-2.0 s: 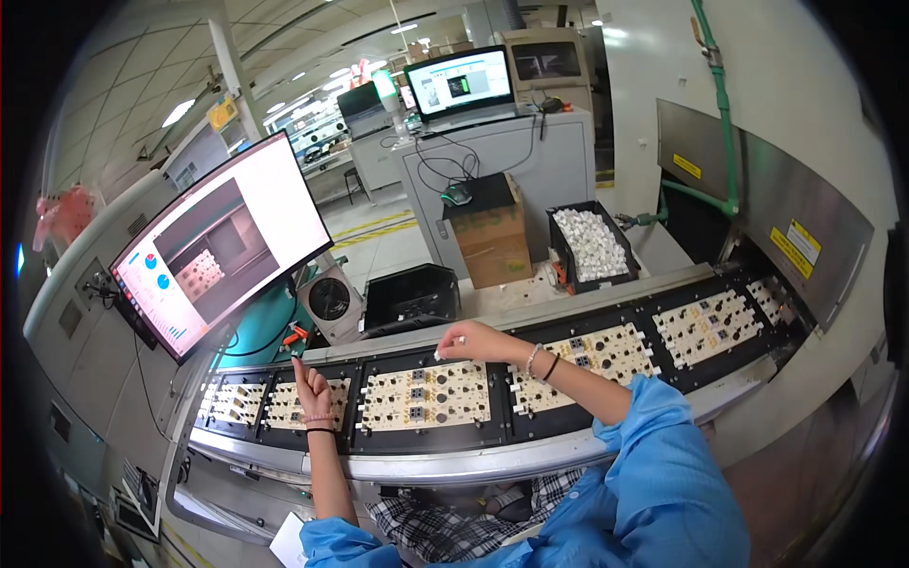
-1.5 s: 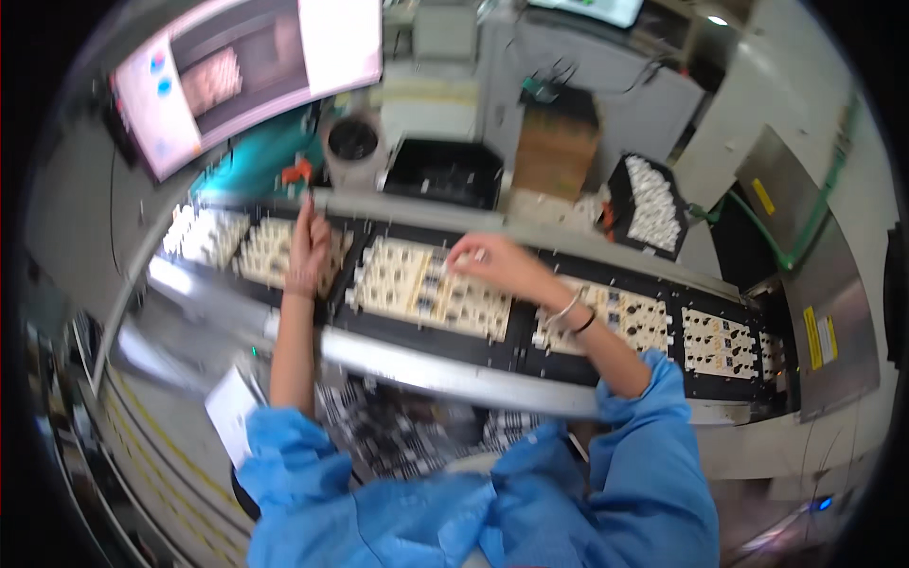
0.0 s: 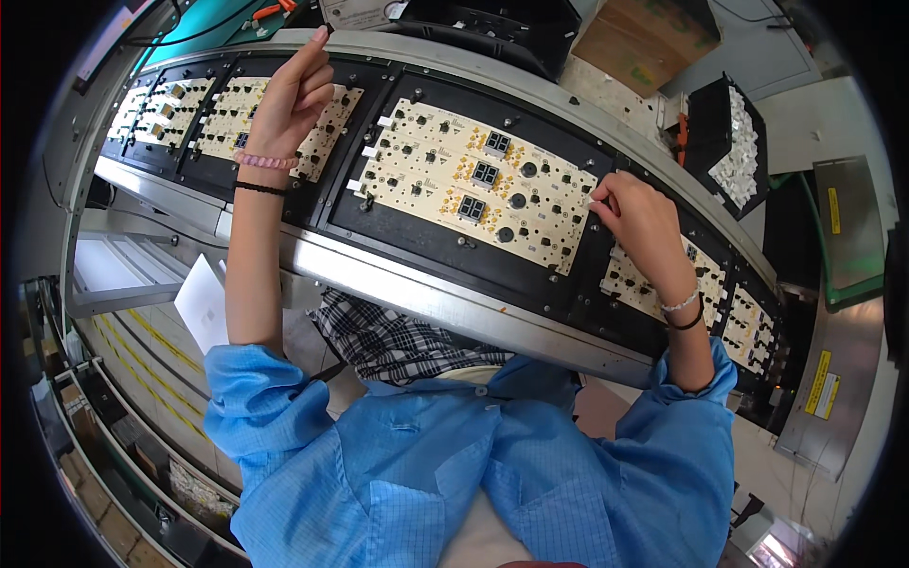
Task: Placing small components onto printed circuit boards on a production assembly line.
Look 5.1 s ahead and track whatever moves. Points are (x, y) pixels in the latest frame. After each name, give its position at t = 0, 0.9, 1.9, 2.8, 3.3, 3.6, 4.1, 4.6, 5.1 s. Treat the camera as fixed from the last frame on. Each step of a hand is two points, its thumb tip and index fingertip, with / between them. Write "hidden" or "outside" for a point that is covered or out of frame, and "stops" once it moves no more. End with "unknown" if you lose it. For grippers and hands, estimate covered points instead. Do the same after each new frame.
small white connector: hidden (648, 181) (612, 179) (600, 182) (589, 232) stops
small black component: (328, 28) (303, 34) (459, 119) stops
small black component: hidden hidden hidden hidden hidden hidden (435, 116) (448, 135) (447, 150)
left hand: (322, 35)/(304, 65) (297, 39)/(290, 63) (458, 119)/(457, 115) (460, 115)/(459, 110) (372, 88)/(402, 74) (392, 92)/(426, 69) (423, 108)/(453, 103) (436, 139)/(447, 121) (440, 146)/(441, 143)
right hand: (597, 203)/(607, 198) (660, 182)/(639, 155) (620, 180)/(605, 154) (607, 183)/(599, 160) (589, 237)/(594, 226) (587, 240)/(598, 233) (668, 168)/(647, 151) (663, 160)/(650, 175) (650, 164)/(635, 163)

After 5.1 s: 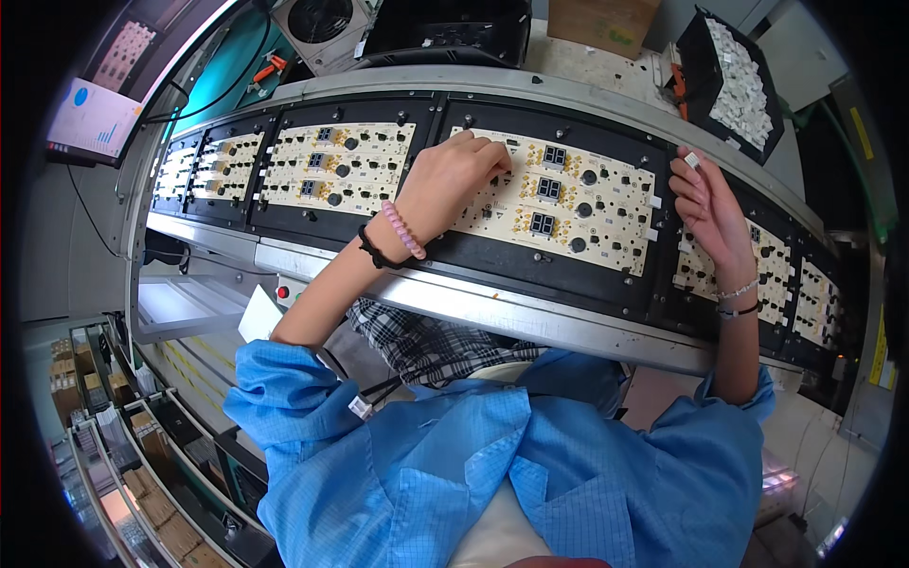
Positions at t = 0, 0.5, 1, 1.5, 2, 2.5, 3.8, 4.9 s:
small white connector: (692, 159) (646, 233) (646, 268) (640, 267) (641, 258) stops
small white connector: hidden hidden hidden hidden hidden hidden (646, 172) (635, 153)
small black component: hidden hidden (463, 178) (445, 154) (498, 201) (499, 203) stops
left hand: (498, 168)/(498, 165) (418, 133)/(430, 111) (447, 170)/(468, 160) (436, 155)/(451, 134) (491, 199)/(493, 195) (486, 208)/(488, 201) (381, 57)/(397, 58) (323, 142)/(341, 126)
right hand: (698, 152)/(683, 154) (655, 233)/(649, 223) (657, 281)/(661, 267) (650, 272)/(657, 264) (681, 184)/(668, 191) (656, 179)/(644, 184) (658, 161)/(640, 165) (644, 155)/(625, 140)

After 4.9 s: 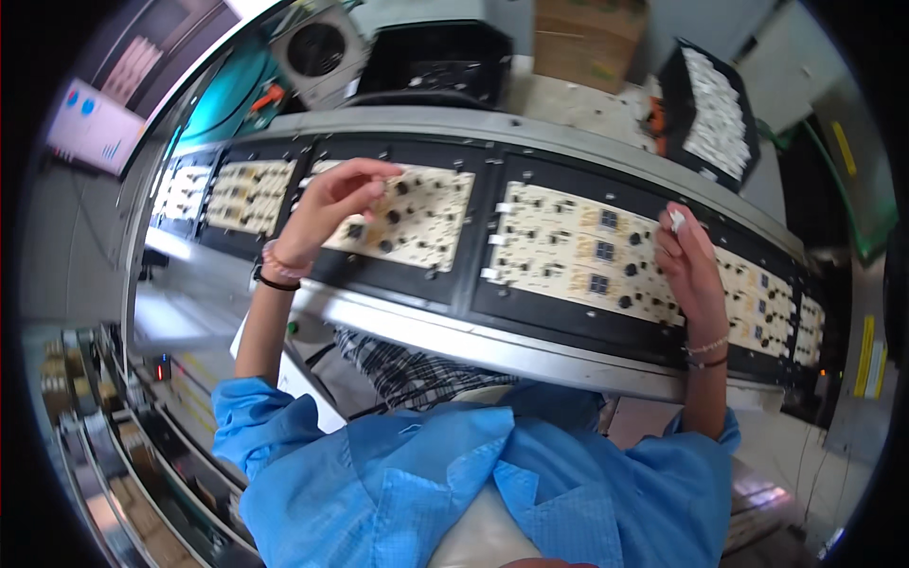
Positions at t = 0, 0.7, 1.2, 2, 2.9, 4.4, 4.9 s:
small white connector: (676, 220) (465, 197) stops
small black component: (386, 180) (364, 291) (363, 300) (337, 200) (355, 165) hidden hidden
left hand: (379, 188)/(397, 172) (369, 294)/(360, 284) (365, 301)/(355, 294) (337, 204)/(337, 194) (357, 168)/(355, 162) (295, 146)/(312, 146) (288, 149)/(304, 151)
right hand: (682, 221)/(664, 204) (477, 198)/(489, 188) (480, 195)/(488, 186) (698, 84)/(701, 87) (686, 83)/(696, 75) (585, 69)/(573, 54) (587, 131)/(565, 115)

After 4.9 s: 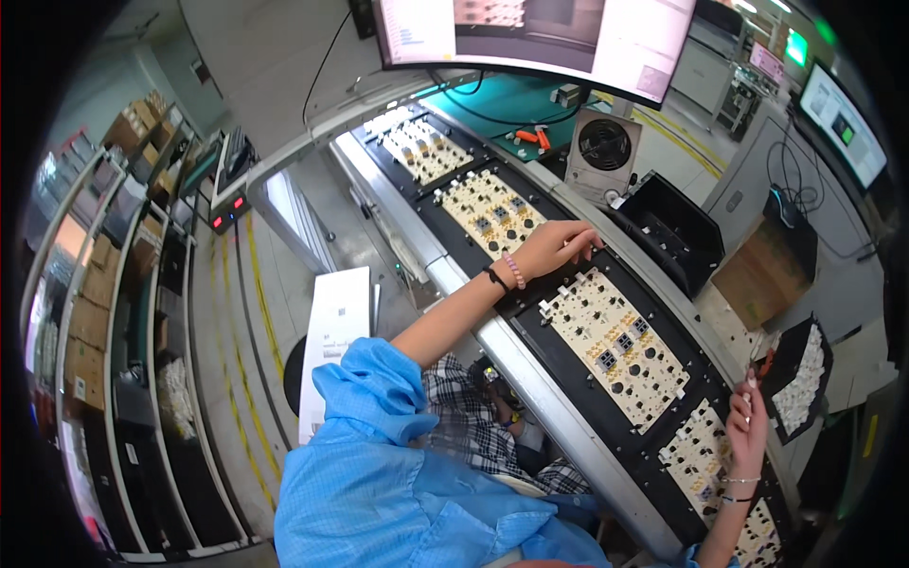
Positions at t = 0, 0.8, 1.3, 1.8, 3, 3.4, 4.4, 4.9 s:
small white connector: (751, 382) (740, 454) (731, 436) (717, 421) (666, 408) stops
left hand: (589, 236)/(593, 247) (640, 246)/(636, 240) (639, 232)/(642, 233) (626, 275)/(633, 268) (579, 253)/(586, 255) (575, 253)/(582, 258) (566, 251)/(571, 256) (561, 249)/(567, 255)
right hand: (754, 389)/(750, 370) (742, 437)/(730, 447) (737, 432)/(722, 427) (723, 422)/(710, 417) (662, 417)/(670, 413) stops

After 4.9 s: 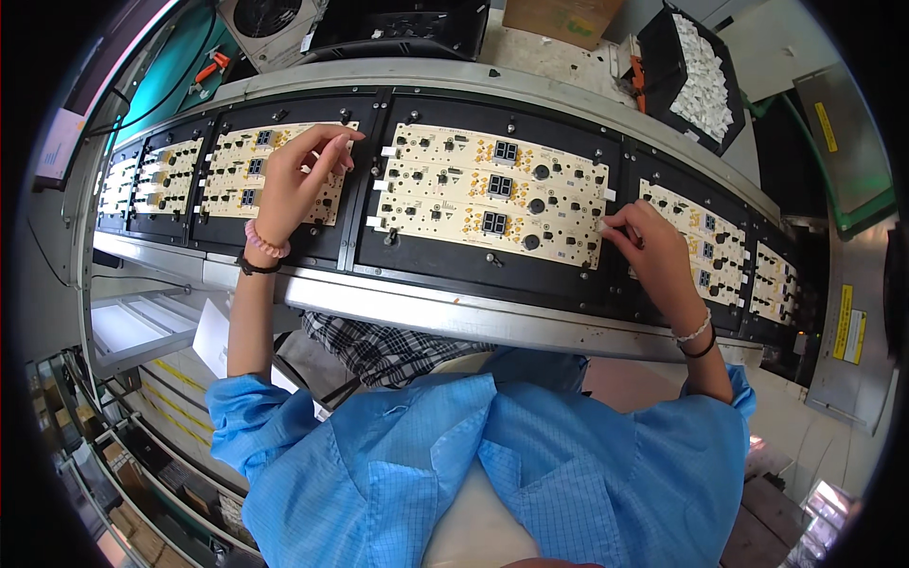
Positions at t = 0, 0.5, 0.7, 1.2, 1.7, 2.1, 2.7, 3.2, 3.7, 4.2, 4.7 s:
small white connector: hidden hidden (681, 167) (691, 169) (700, 172) (653, 162) (602, 261) (596, 259) (603, 261) stops
small black component: hidden hidden hidden hidden hidden (346, 35) (398, 152) (392, 149) (452, 176) (455, 169) (455, 169)
left hand: (343, 140)/(357, 138) (331, 134)/(344, 132) (351, 101)/(358, 83) (364, 57)/(361, 54) (362, 51)/(363, 44) (343, 26)/(348, 22) (389, 157)/(400, 149) (384, 154)/(408, 144) (441, 202)/(443, 192) (424, 210)/(454, 189) (397, 200)/(393, 145)
right hand: (609, 232)/(614, 223) (637, 205)/(628, 196) (694, 160)/(672, 137) (722, 178)/(709, 151) (713, 169)/(696, 153) (662, 165)/(642, 147) (608, 269)/(612, 258) (607, 265)/(614, 258) (631, 191)/(627, 192) (637, 197)/(631, 197) (615, 221)/(607, 190)

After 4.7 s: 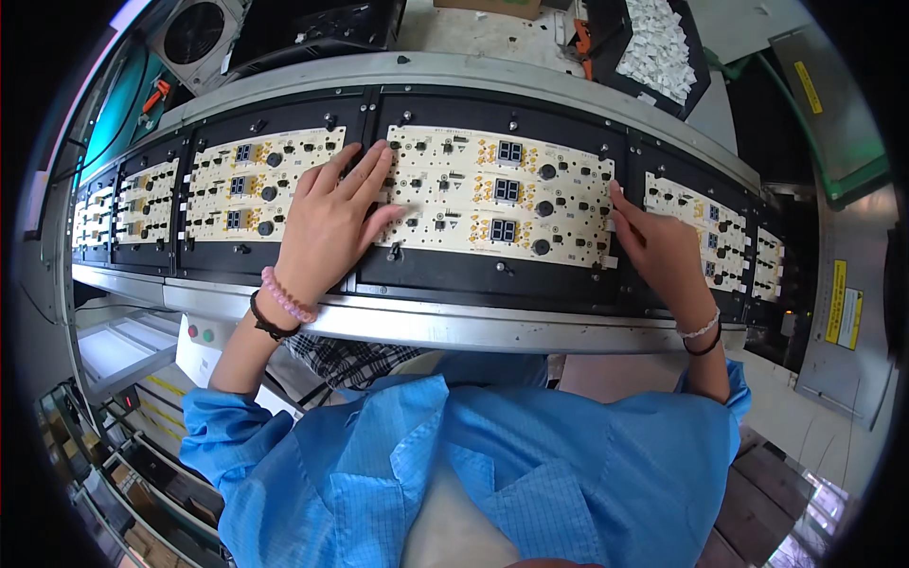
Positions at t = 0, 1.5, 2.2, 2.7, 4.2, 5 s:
small white connector: hidden hidden hidden hidden (288, 192) (342, 137)
small white connector: hidden hidden hidden (261, 186) hidden (259, 272)
left hand: (396, 211)/(387, 153) (496, 321)/(506, 245) (473, 264)/(479, 191) (272, 218)/(264, 206) (298, 280)/(292, 260) (268, 283)/(266, 262)
right hand: (621, 218)/(610, 186) (546, 229)/(521, 186) (496, 71)/(466, 85) (295, 117)/(271, 146) (276, 168)/(277, 196) (341, 133)/(350, 136)

